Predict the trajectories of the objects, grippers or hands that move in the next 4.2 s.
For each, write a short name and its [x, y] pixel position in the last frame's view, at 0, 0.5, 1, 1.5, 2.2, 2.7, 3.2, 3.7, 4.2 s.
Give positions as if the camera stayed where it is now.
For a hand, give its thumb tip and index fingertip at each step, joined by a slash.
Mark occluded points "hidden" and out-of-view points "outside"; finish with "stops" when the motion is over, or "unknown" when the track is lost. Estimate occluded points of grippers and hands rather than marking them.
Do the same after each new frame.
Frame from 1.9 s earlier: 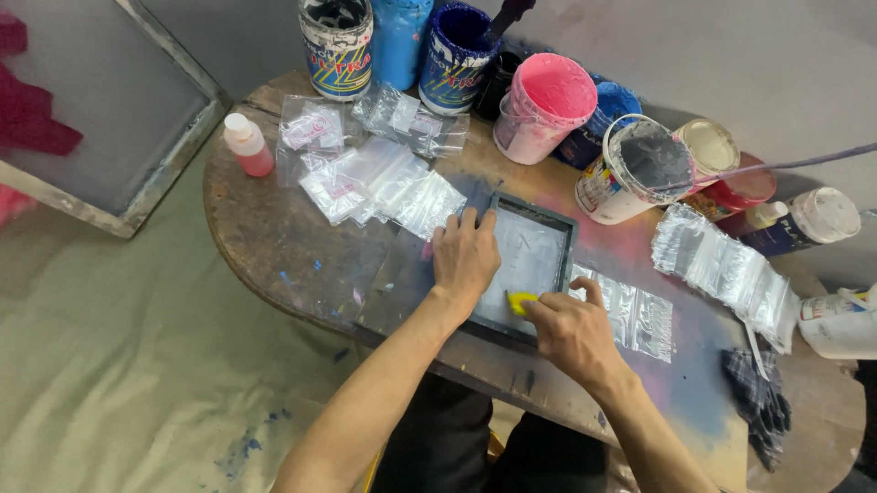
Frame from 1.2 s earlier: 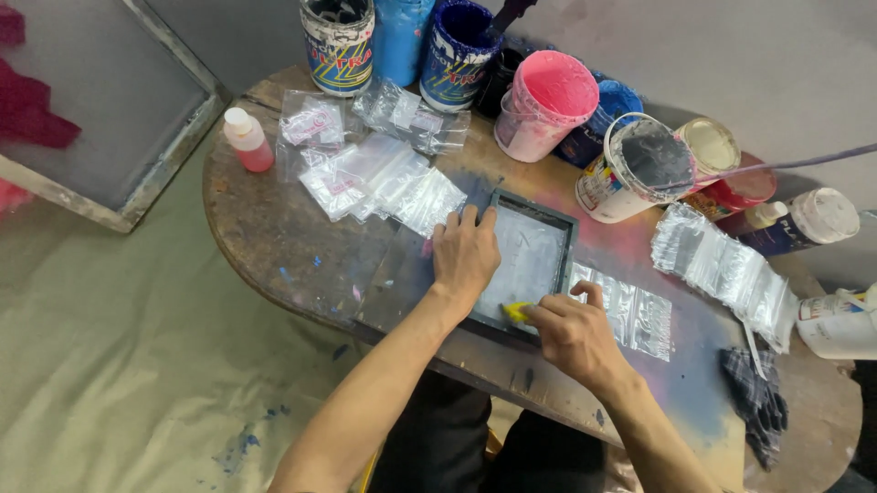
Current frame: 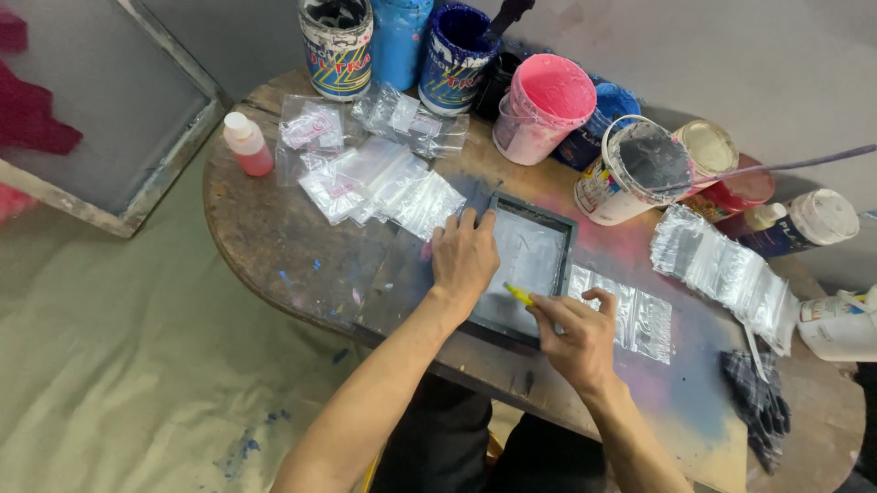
yellow squeegee: [519, 294] [515, 309] [520, 294] [521, 293] [509, 315] [538, 234] [514, 285] [534, 237] [514, 279]
right hand: [535, 303]/[531, 301] [536, 323]/[524, 323] [531, 304]/[518, 301] [541, 300]/[528, 299] [527, 317]/[515, 324] [549, 232]/[550, 231] [523, 288]/[518, 290] [543, 236]/[544, 236] [523, 279]/[519, 283]

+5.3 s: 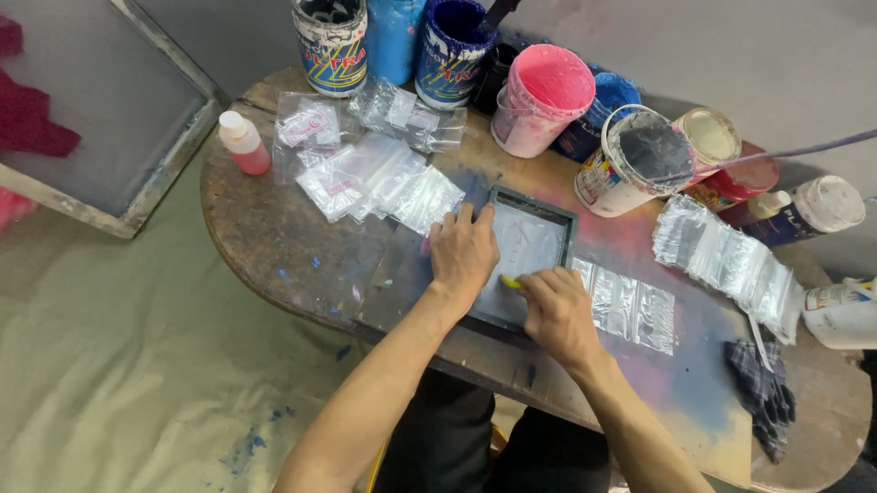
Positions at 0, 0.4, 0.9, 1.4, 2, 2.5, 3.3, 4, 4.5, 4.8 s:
yellow squeegee: [511, 282] [533, 261] [517, 285] [520, 252] [537, 245] [513, 260] [557, 273] stops
right hand: [523, 286]/[518, 288] [547, 261]/[545, 262] [527, 292]/[522, 295] [531, 251]/[528, 253] [552, 246]/[549, 247] [521, 264]/[519, 267] [570, 276]/[573, 268] [572, 266]/[583, 269] [595, 305]/[603, 264] [584, 309]/[595, 268]

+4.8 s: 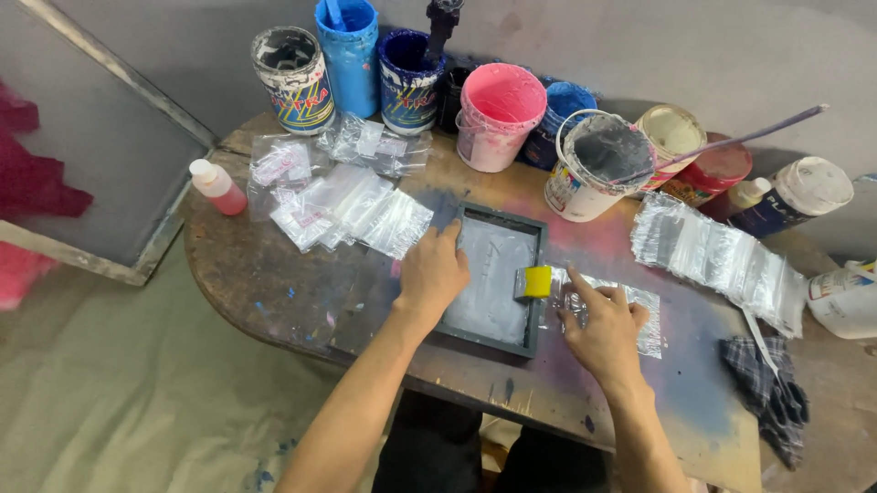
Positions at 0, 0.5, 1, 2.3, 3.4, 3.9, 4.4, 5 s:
yellow squeegee: [534, 282] [534, 282] [542, 278] [547, 273] [644, 312] [720, 360] [738, 372] [755, 380]
small black screen-printing frame: [492, 279] [495, 279] [497, 276] [500, 275] [597, 308] [682, 351] [701, 362] [711, 371]
left hand: [457, 254]/[455, 225] [460, 250]/[454, 224] [458, 244]/[452, 219] [459, 244]/[453, 219] [553, 269]/[549, 236] [639, 311]/[630, 276] [665, 325]/[654, 290] [678, 336]/[668, 314]
right hand: [564, 316]/[571, 273] [565, 318]/[568, 273] [568, 317]/[569, 273] [568, 314]/[570, 273] [665, 346]/[657, 341] [723, 392]/[731, 391] [744, 401]/[746, 402] [758, 410]/[764, 412]

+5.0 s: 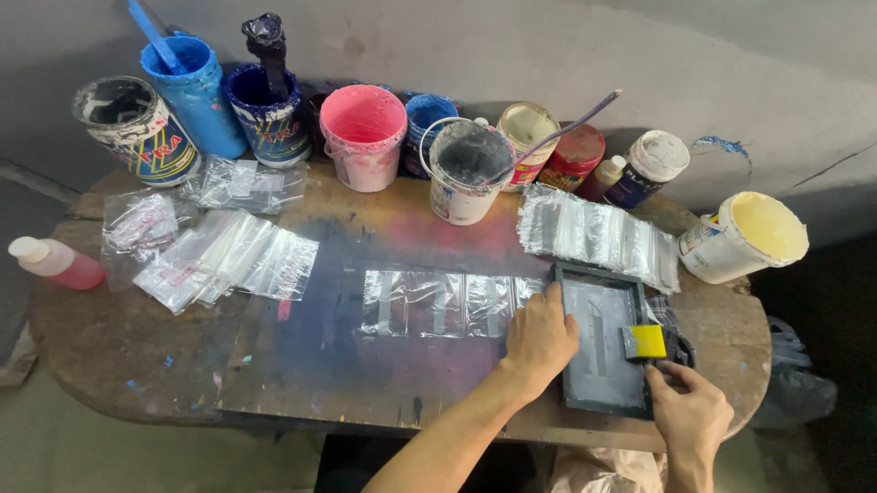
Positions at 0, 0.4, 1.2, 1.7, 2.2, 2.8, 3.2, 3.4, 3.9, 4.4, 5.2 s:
strip of clear zip bags: [452, 304] [452, 304] [426, 308] [425, 309] [428, 308] [420, 302] [428, 288] [447, 280] [593, 235] [636, 223] [637, 218]
left hand: [566, 317]/[555, 298] [565, 314]/[552, 294] [352, 280]/[353, 266] [366, 284]/[366, 275] [364, 278]/[365, 281] [358, 273]/[358, 272] [364, 259]/[357, 247] [378, 253]/[368, 246] [486, 217]/[488, 221] [539, 204]/[541, 200] [539, 205]/[541, 200]
right hand: [651, 368]/[658, 369] [650, 364]/[660, 367] [522, 297]/[526, 281] [521, 297]/[524, 290] [520, 293]/[516, 275] [511, 296]/[506, 286] [524, 284]/[518, 259] [548, 275]/[545, 245] [658, 239]/[642, 218] [674, 244]/[677, 223] [670, 235]/[663, 227]

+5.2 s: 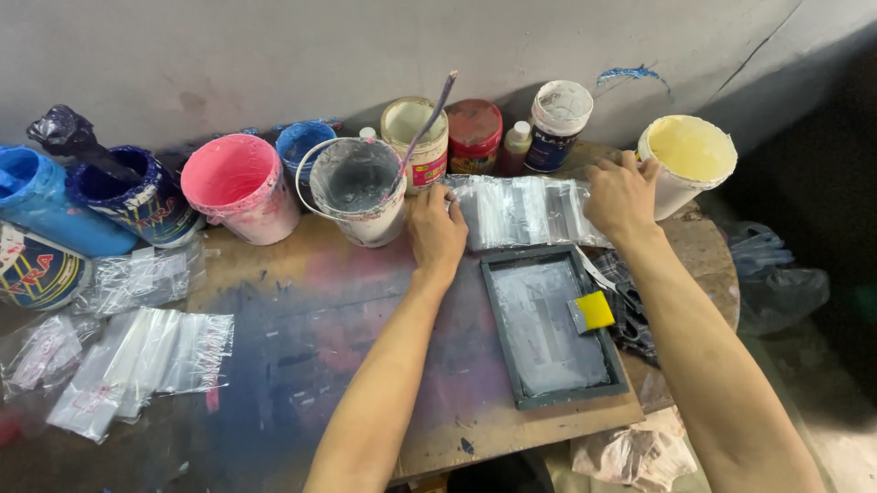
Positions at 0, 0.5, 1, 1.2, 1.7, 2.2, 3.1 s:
strip of clear zip bags: [523, 211] [501, 243] stops
folded clear zip bags: [199, 352] [199, 352] [199, 352] [199, 352] [199, 352] [221, 339] [230, 330]
left hand: [451, 207]/[449, 202] [450, 232]/[449, 236] [376, 297]/[377, 292] [301, 326]/[299, 320] [219, 375]/[207, 369] [198, 367]/[198, 365] [196, 365]/[213, 355]
right hand: [600, 192]/[591, 185] [544, 217]/[553, 218] [420, 318]/[417, 310] [344, 308]/[344, 300] [241, 329]/[249, 307] [247, 323]/[241, 297] [242, 327]/[227, 297]

